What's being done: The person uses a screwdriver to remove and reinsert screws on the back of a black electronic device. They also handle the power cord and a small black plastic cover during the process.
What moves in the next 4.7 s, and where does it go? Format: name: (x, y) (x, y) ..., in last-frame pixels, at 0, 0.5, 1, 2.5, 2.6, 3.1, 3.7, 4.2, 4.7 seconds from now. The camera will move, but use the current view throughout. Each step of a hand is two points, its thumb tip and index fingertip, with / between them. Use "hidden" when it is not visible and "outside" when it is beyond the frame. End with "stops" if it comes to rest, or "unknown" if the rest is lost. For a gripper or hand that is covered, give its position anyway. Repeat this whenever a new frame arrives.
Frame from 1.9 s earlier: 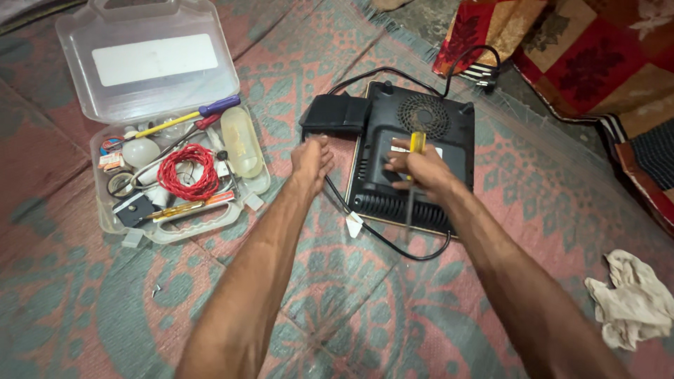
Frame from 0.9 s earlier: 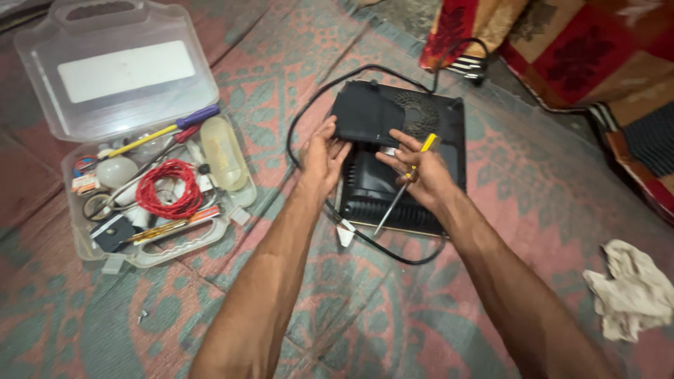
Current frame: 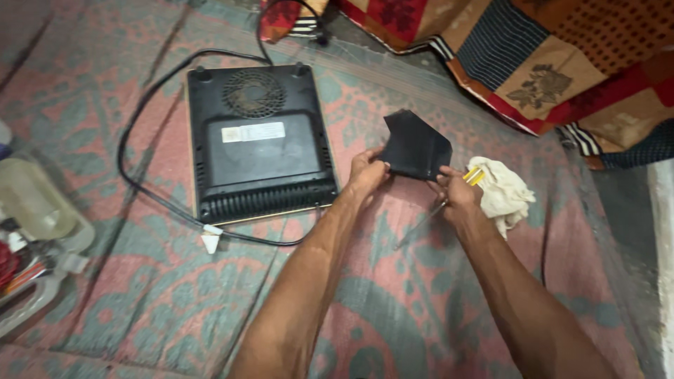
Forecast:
yellow-handled screwdriver: (444, 203) (475, 228) (357, 167) (165, 226) (160, 229) (176, 226) stops
black plastic cover: (416, 146) (449, 167) (431, 162) stops
black power cord: (153, 89) (153, 89) (153, 89) (153, 89) (153, 89) (153, 89) (160, 99) (158, 95) (155, 66)
left hand: (386, 166)/(385, 147) (413, 186)/(411, 174) (279, 140)/(287, 135) (98, 175)/(116, 166) (101, 180)/(118, 172) (105, 165)/(119, 159) (127, 147)/(133, 149) (148, 156)/(140, 146) (153, 140)/(146, 123)
right hand: (450, 172)/(443, 170) (464, 199)/(468, 201) (344, 138)/(337, 125) (132, 205)/(135, 204) (131, 210)/(141, 206) (186, 121)/(180, 119) (258, 45)/(263, 35) (254, 43)/(272, 24) (251, 33)/(258, 21)

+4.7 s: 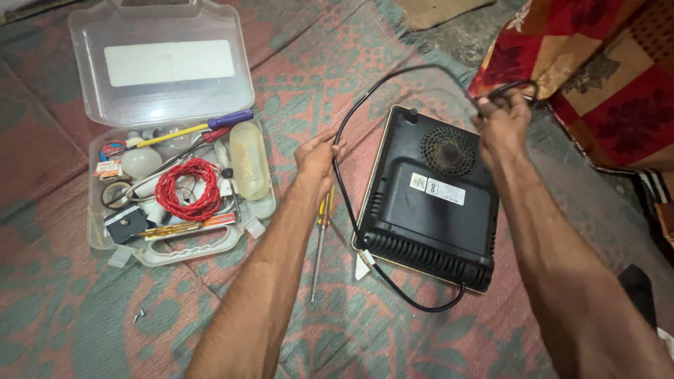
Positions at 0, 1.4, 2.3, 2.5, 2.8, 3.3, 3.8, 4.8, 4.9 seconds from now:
black power cord: (371, 89) (408, 122) (452, 117) (464, 135) (491, 353) outside (382, 378) outside outside
left hand: (336, 148)/(336, 131) (376, 148)/(379, 136) (365, 144)/(360, 139) (388, 141)/(388, 134) (463, 171)/(471, 169) (435, 208)/(435, 201) (395, 230)/(386, 231) (380, 277)/(365, 249) (391, 300)/(383, 252)
right hand: (481, 99)/(494, 92) (527, 138)/(534, 117) (418, 236)/(419, 221) (425, 221)/(450, 156) (467, 199)/(463, 157) (461, 218)/(474, 244) (442, 276)/(447, 290) (401, 311)/(410, 276) (401, 320)/(418, 283)

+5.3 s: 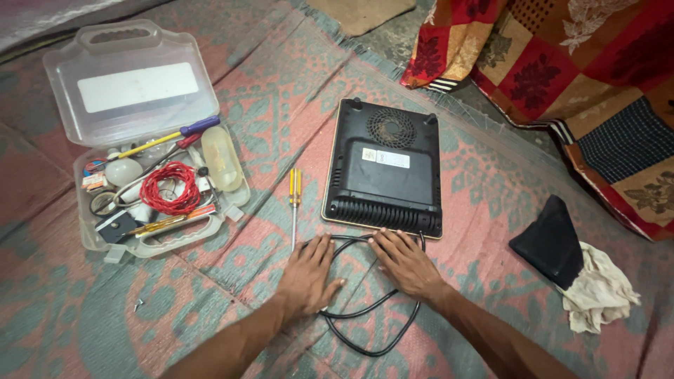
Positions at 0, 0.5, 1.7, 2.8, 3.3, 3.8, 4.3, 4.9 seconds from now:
yellow-handled screwdriver: (295, 208) (295, 208) (295, 208) (295, 208) (284, 204) (296, 164) (364, 168) (431, 173)
black power cord: (371, 354) (368, 355) (341, 362) stops
left hand: (342, 282)/(330, 242) (342, 263)/(331, 236) (318, 212)/(300, 179) (271, 188)/(276, 187) (283, 190)/(289, 186) (303, 162)/(298, 151) (367, 153)/(364, 145) (429, 158)/(424, 153)
right hand: (378, 269)/(371, 239) (384, 254)/(368, 229) (406, 242)/(418, 219) (321, 193)/(315, 181) (298, 195)/(292, 184) (312, 170)/(305, 162) (375, 167)/(367, 158) (434, 172)/(429, 165)

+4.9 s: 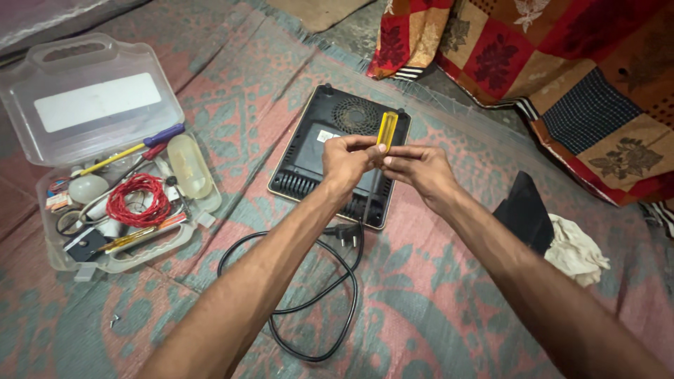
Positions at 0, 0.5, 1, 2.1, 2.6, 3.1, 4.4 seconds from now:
yellow-handled screwdriver: (379, 160) (392, 162) (400, 171) stops
left hand: (383, 146)/(379, 141) (393, 154)/(391, 147) (399, 171)/(396, 162) (399, 175)/(397, 167) (399, 176)/(397, 168) stops
right hand: (391, 160)/(387, 153) (401, 165)/(397, 155) (408, 179)/(404, 167) (407, 183)/(404, 171) (407, 184)/(404, 173) (407, 184)/(405, 171) (401, 164)/(410, 151)

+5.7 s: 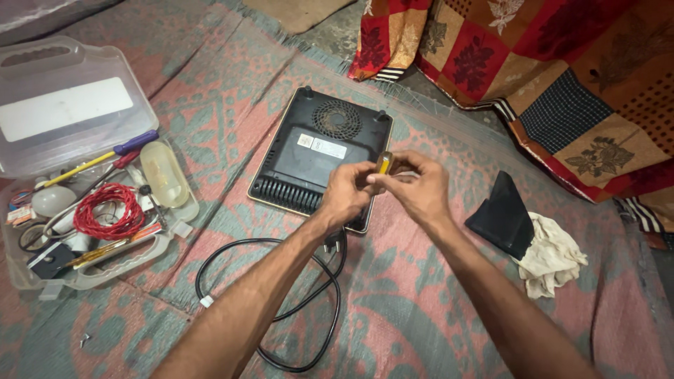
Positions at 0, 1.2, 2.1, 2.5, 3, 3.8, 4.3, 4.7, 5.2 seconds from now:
left hand: (383, 186)/(385, 171) (378, 194)/(377, 180) (385, 194)/(381, 185) (381, 189)/(384, 177) (387, 198)/(381, 183) (389, 196)/(384, 183) (388, 189)/(389, 181) (391, 195)/(383, 182) (380, 189)/(388, 176)
right hand: (371, 176)/(383, 158) (373, 170)/(383, 156) (373, 174)/(382, 161) (384, 174)/(381, 153) (374, 171)/(387, 163) (373, 177)/(385, 159) (383, 173)/(382, 145) (373, 177)/(384, 159) (387, 171)/(385, 150)

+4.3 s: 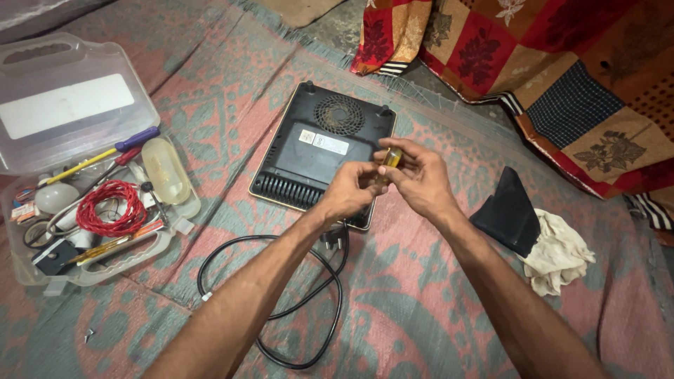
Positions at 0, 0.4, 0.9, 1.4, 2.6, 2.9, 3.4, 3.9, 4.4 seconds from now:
right hand: (383, 171)/(382, 142) (373, 175)/(384, 157) (386, 169)/(385, 148) (374, 172)/(385, 159) (385, 171)/(383, 146) (372, 177)/(381, 153) (382, 171)/(384, 152) (372, 180)/(382, 165) (382, 173)/(380, 151)

